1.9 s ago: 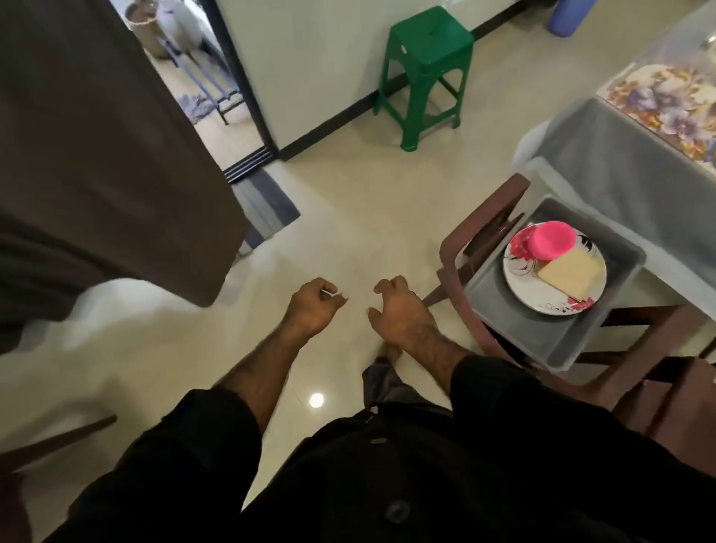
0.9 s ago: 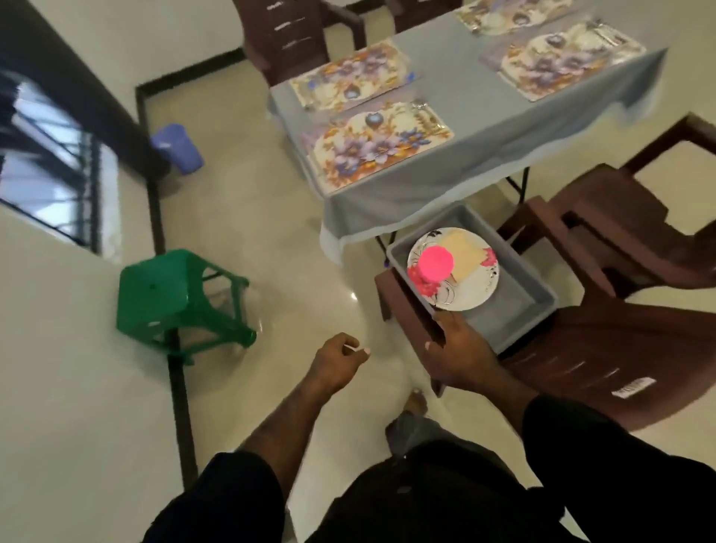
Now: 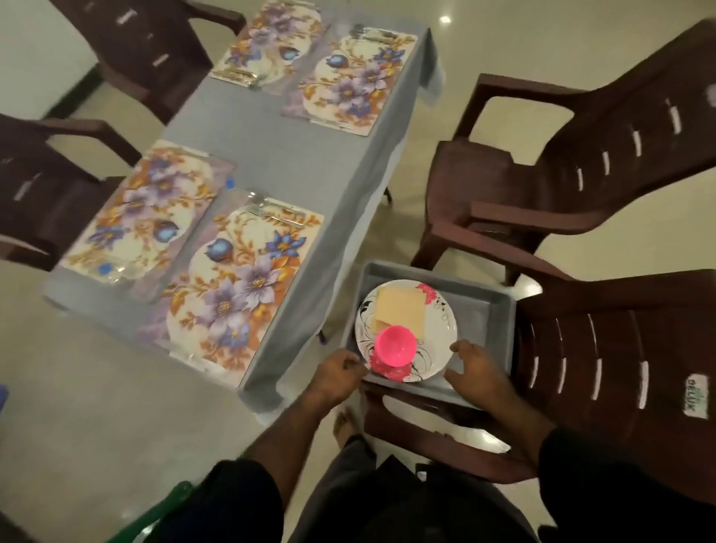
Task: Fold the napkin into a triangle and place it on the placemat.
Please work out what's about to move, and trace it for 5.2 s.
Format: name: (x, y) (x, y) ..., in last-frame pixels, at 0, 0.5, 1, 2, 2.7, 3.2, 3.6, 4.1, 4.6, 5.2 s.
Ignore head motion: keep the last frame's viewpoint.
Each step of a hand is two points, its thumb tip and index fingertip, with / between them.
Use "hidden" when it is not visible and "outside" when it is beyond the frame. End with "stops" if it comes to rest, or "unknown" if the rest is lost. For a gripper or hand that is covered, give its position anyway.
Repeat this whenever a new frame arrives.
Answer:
stack of beige paper napkins: (401, 309) (401, 309) (399, 305) (308, 320) outside hidden hidden hidden hidden hidden
left hand: (370, 366)/(361, 366) (375, 328)/(370, 330) (394, 308)/(387, 312) (299, 319)/(295, 312) outside unknown
right hand: (445, 377)/(452, 353) (409, 329)/(416, 330) (412, 316)/(413, 325) (328, 319)/(325, 307) outside outside unknown

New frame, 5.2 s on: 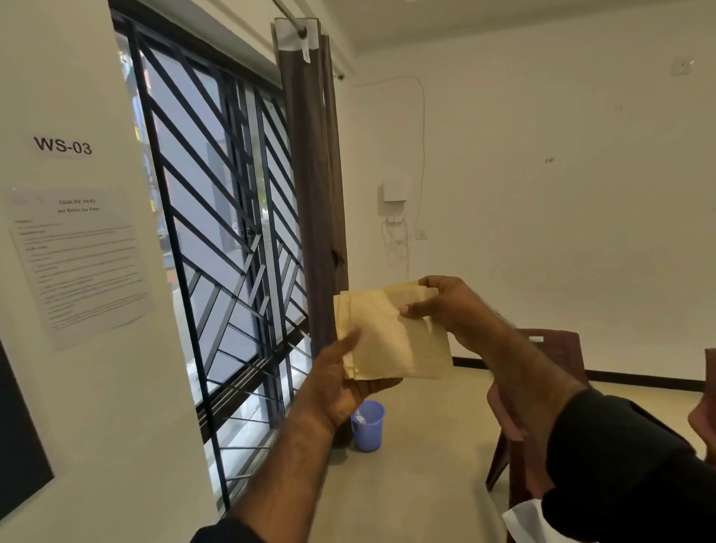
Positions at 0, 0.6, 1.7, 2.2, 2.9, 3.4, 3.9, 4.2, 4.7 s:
stack of beige paper napkins: (392, 334) (385, 365) (405, 386) (413, 395) (425, 415) (406, 399) (401, 409) (392, 414) (386, 415)
single beige paper napkin: hidden hidden hidden hidden hidden hidden (422, 374) (418, 390) (405, 391)
left hand: (366, 321)/(382, 327) (367, 369)/(376, 358) (375, 375)/(377, 371) (388, 373)/(379, 372) (401, 389)/(396, 384) (394, 387)/(391, 381) (382, 386)/(395, 385) (382, 397)/(386, 396) (377, 397)/(386, 395)
right hand: (400, 310)/(407, 295) (410, 323)/(414, 325) (427, 355)/(427, 351) (443, 365)/(441, 363) (418, 361)/(417, 361) (449, 382)/(446, 378) (442, 356)/(439, 352) (428, 365)/(432, 362) (423, 368)/(421, 376)

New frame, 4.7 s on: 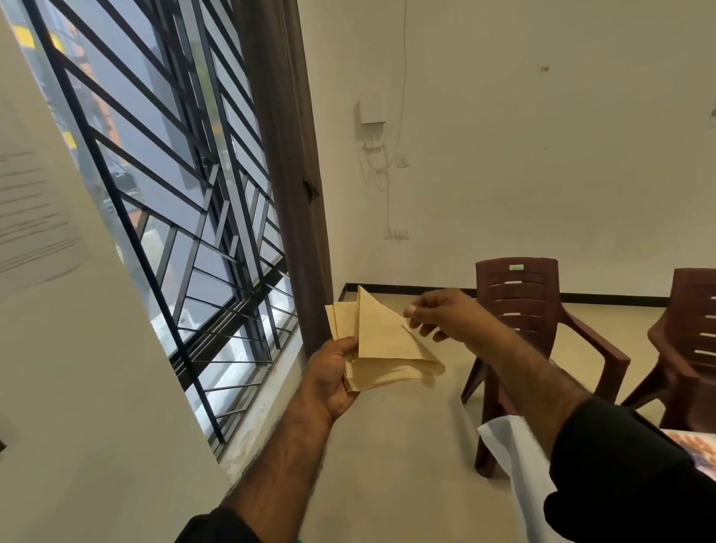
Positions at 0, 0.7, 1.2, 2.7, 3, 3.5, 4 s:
stack of beige paper napkins: (369, 358) (374, 363) (393, 390) (399, 384) (405, 394) (407, 393) (398, 386)
single beige paper napkin: (388, 334) (401, 349) (419, 380) (416, 367) (427, 377) (426, 383) (419, 371)
left hand: (359, 341)/(369, 337) (393, 351)/(374, 336) (406, 378)/(393, 357) (410, 361)/(392, 347) (424, 369)/(404, 355) (424, 371)/(401, 352) (410, 364)/(389, 349)
right hand: (408, 309)/(406, 317) (404, 332)/(404, 333) (405, 297)/(402, 299) (414, 332)/(409, 335) (413, 312)/(409, 315) (411, 309)/(413, 295) (409, 334)/(415, 323)

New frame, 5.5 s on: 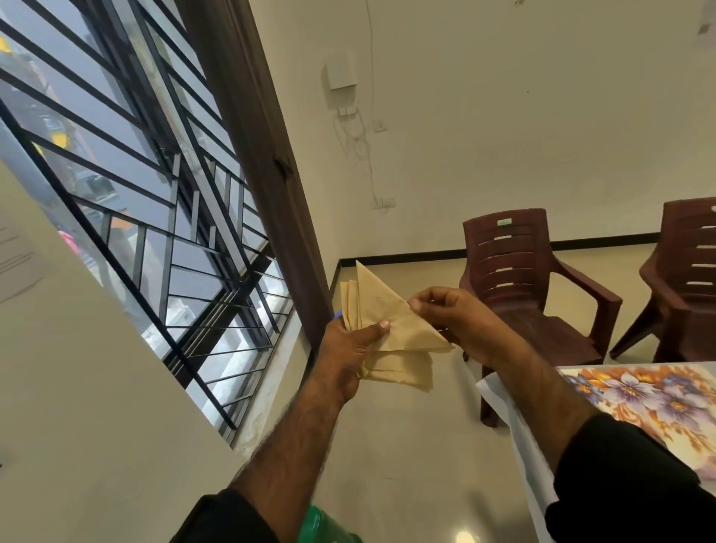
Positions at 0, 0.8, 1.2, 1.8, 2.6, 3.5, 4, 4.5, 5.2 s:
stack of beige paper napkins: (379, 349) (369, 332) (377, 330) (385, 352) (386, 349) (402, 363) (521, 414) outside outside
single beige paper napkin: (392, 319) (376, 302) (384, 298) (401, 322) (415, 323) (452, 351) (599, 431) outside outside
left hand: (388, 323)/(368, 312) (377, 308)/(363, 304) (384, 305)/(368, 302) (395, 326)/(377, 314) (390, 317)/(381, 315) (390, 335)/(394, 332) (539, 405)/(528, 381) outside outside
right hand: (410, 302)/(407, 310) (444, 325)/(444, 320) (434, 315)/(432, 312) (439, 306)/(438, 297) (429, 318)/(427, 315) (464, 358)/(459, 357) (626, 437)/(621, 433) outside outside

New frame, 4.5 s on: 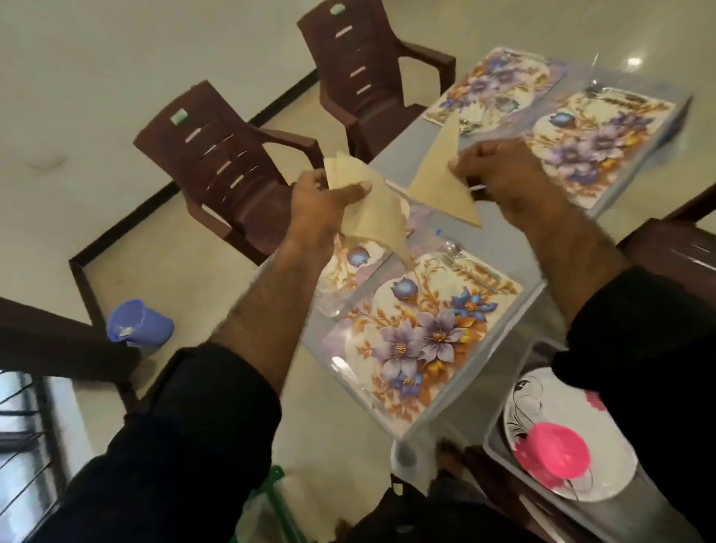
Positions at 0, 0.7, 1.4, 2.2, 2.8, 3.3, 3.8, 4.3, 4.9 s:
stack of beige paper napkins: (371, 208) (433, 176) (408, 194) (382, 198) (394, 193) (368, 224) (199, 312) (49, 400) (48, 320)
single beige paper napkin: (444, 179) (488, 199) (482, 240) (488, 250) (485, 243) (496, 247) (496, 247) hidden hidden
left hand: (369, 190)/(338, 179) (432, 158)/(412, 160) (414, 175)/(389, 175) (383, 180)/(362, 181) (399, 173)/(376, 173) (358, 213)/(359, 206) (175, 313)/(193, 295) (21, 409)/(44, 389) (11, 328)/(37, 318)
right hand: (451, 169)/(456, 168) (499, 220)/(504, 215) (485, 256)/(487, 247) (473, 256)/(460, 232) (503, 272)/(489, 257) (424, 197)/(404, 228) (217, 299)/(217, 292) (54, 378)/(59, 357) (48, 276)/(45, 267)

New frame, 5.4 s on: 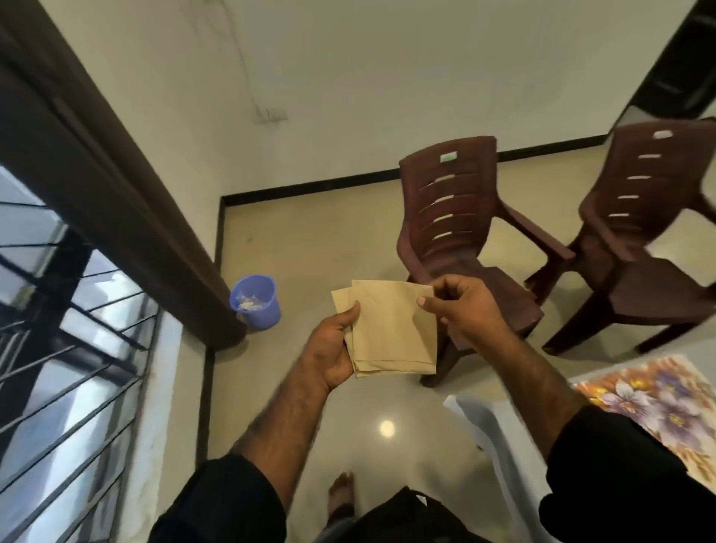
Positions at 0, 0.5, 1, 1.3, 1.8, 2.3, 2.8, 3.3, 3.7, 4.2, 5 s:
stack of beige paper napkins: (389, 327) (390, 293) (368, 288) (369, 286) (373, 293) (379, 290) (351, 288) (380, 296) (378, 305) (359, 299) (391, 295)
left hand: (362, 308)/(378, 312) (371, 276)/(383, 280) (350, 278)/(359, 273) (349, 274)/(357, 271) (356, 277)/(363, 274) (357, 277)/(364, 273) (347, 272)/(361, 272) (351, 278)/(362, 279) (356, 283)/(366, 285) (358, 275)/(368, 280) (373, 287)/(376, 278)
right hand: (419, 300)/(425, 297) (417, 265)/(423, 265) (378, 251)/(391, 249) (385, 264)/(393, 259) (402, 251)/(405, 259) (403, 271)/(408, 267) (359, 314)/(359, 299) (401, 267)/(405, 270) (401, 274)/(407, 277) (360, 297)/(368, 293) (398, 288)/(412, 276)

